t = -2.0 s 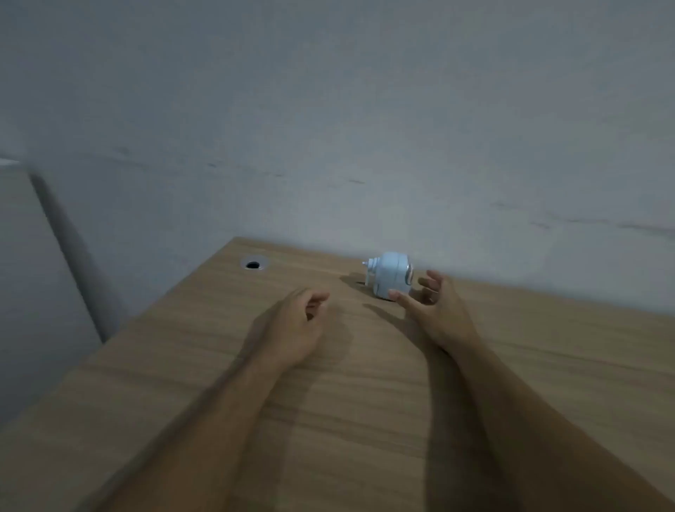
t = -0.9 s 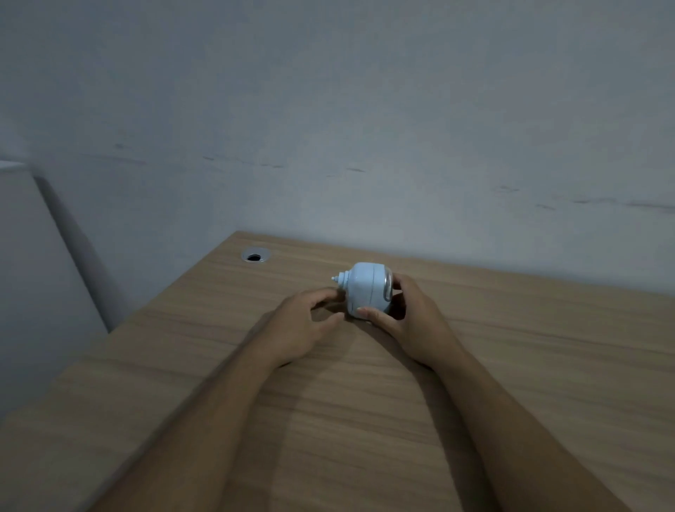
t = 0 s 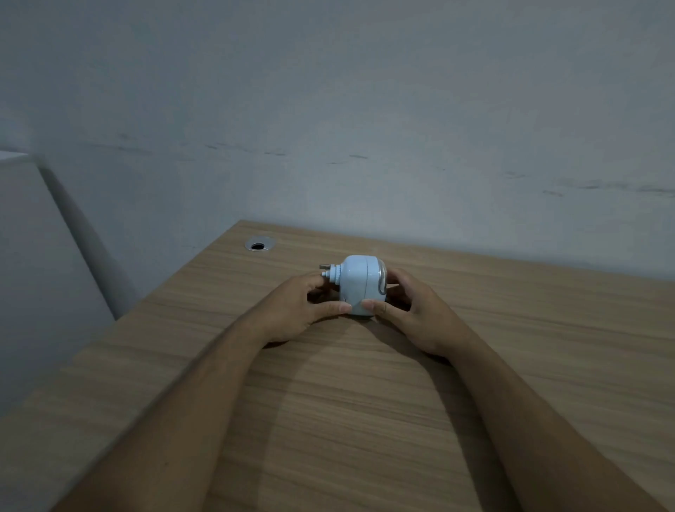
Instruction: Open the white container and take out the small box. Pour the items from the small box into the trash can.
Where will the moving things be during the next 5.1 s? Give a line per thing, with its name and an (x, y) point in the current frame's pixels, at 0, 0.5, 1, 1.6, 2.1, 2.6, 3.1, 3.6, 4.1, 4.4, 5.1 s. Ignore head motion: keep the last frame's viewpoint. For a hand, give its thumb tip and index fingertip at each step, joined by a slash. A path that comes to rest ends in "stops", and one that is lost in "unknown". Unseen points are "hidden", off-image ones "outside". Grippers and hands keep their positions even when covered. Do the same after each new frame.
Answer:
pale blue-white pencil sharpener body: (362, 284) (343, 324) (322, 386) (345, 367) (340, 379) stops
small translucent blue drawer box: hidden hidden hidden (247, 385) (195, 345) outside outside outside outside outside outside
brown pencil shavings: hidden hidden hidden (236, 387) (184, 350) outside outside outside outside outside hidden
left hand: (348, 305)/(348, 283) (323, 355)/(329, 325) (293, 421)/(306, 375) (215, 410)/(228, 352) (157, 376)/(184, 313) outside outside outside outside outside outside
right hand: (365, 301)/(370, 265) (349, 353)/(356, 305) (327, 427)/(345, 367) (352, 407)/(363, 356) (261, 329)/(286, 251) outside outside outside outside outside outside

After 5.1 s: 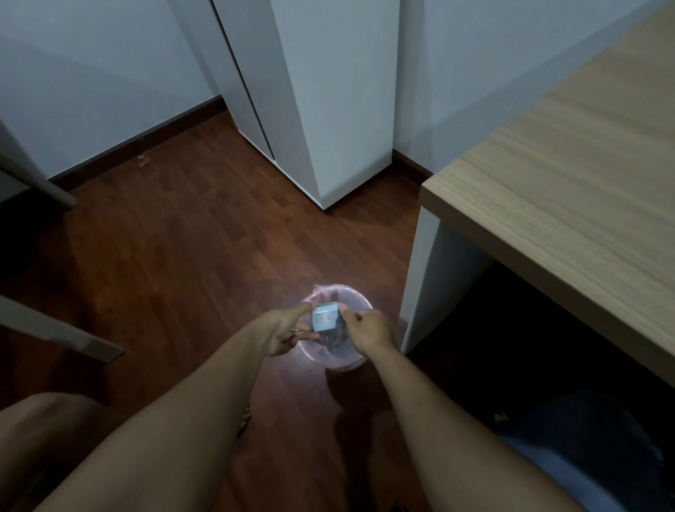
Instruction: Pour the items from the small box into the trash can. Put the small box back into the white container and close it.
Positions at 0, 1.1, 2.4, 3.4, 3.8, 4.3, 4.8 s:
small translucent blue drawer box: (326, 317) (299, 230) outside outside outside outside hidden
left hand: (316, 304)/(318, 322) (289, 255)/(287, 227) outside outside outside outside outside
right hand: (345, 303)/(345, 326) (307, 239)/(318, 220) unknown

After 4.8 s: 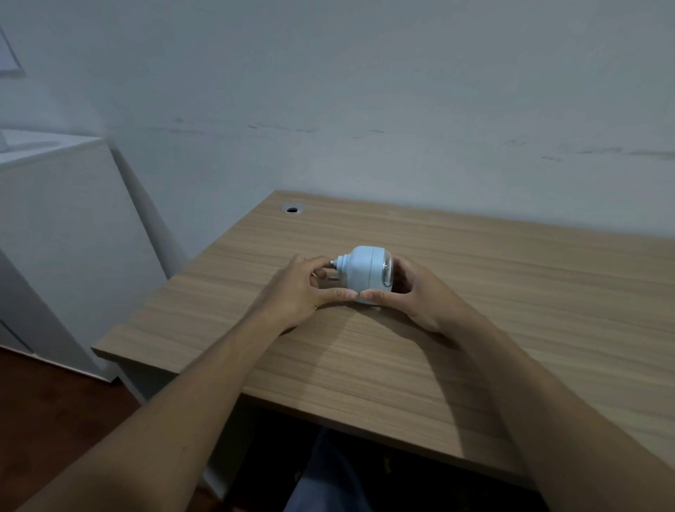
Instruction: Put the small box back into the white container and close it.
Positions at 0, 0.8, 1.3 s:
pale blue-white pencil sharpener body: (368, 273) (394, 211) (399, 214)
left hand: (362, 297)/(347, 265) (380, 227)/(378, 216) (383, 229)/(373, 216)
right hand: (365, 293)/(370, 259) (391, 227)/(399, 207) (400, 236)/(424, 215)

